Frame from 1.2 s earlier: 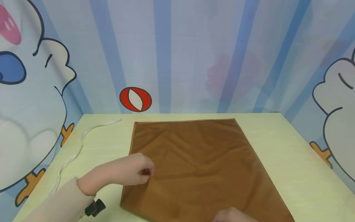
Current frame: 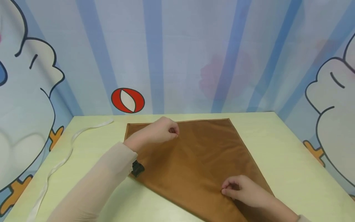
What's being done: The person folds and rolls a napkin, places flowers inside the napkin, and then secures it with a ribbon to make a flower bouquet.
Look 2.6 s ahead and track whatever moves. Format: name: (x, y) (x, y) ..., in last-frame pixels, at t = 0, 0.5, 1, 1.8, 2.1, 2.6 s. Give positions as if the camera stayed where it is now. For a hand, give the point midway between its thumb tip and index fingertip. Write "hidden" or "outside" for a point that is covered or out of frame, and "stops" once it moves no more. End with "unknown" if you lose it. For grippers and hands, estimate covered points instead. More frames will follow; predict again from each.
brown satin napkin: (198, 166) (201, 162) (205, 159) (209, 156) (210, 155) hidden
left hand: (178, 135) (192, 124) (201, 119) (211, 115) (214, 115) unknown
right hand: (218, 185) (225, 174) (232, 165) (239, 158) (241, 156) unknown

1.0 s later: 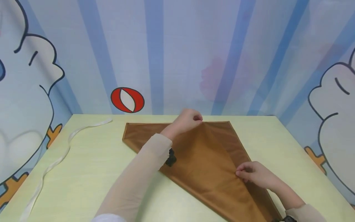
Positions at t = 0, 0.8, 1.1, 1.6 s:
left hand: (201, 121) (211, 118) (214, 117) unknown
right hand: (231, 169) (238, 162) (241, 160) unknown

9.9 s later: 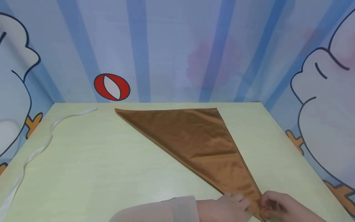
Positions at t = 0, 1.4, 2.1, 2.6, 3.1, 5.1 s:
left hand: (245, 215) (252, 207) (249, 203) (249, 204) unknown
right hand: (256, 204) (251, 197) (252, 201) (250, 198) (248, 194) (244, 194)

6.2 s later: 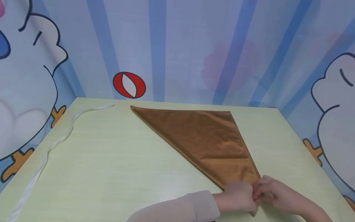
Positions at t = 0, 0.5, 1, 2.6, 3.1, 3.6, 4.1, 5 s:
left hand: (245, 199) (245, 196) (245, 199) (237, 190) (236, 189) unknown
right hand: (248, 194) (249, 195) (247, 194) (243, 190) (241, 187) (240, 186) (237, 186) (234, 184)

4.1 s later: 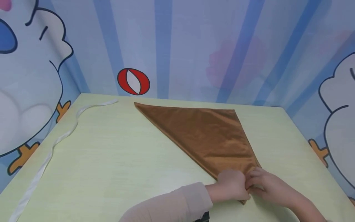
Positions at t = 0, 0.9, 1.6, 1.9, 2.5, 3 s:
left hand: (237, 187) (232, 183) (231, 182) (232, 185) (230, 181) (225, 177)
right hand: (241, 185) (238, 183) (236, 179) (236, 179) (235, 180) (232, 175)

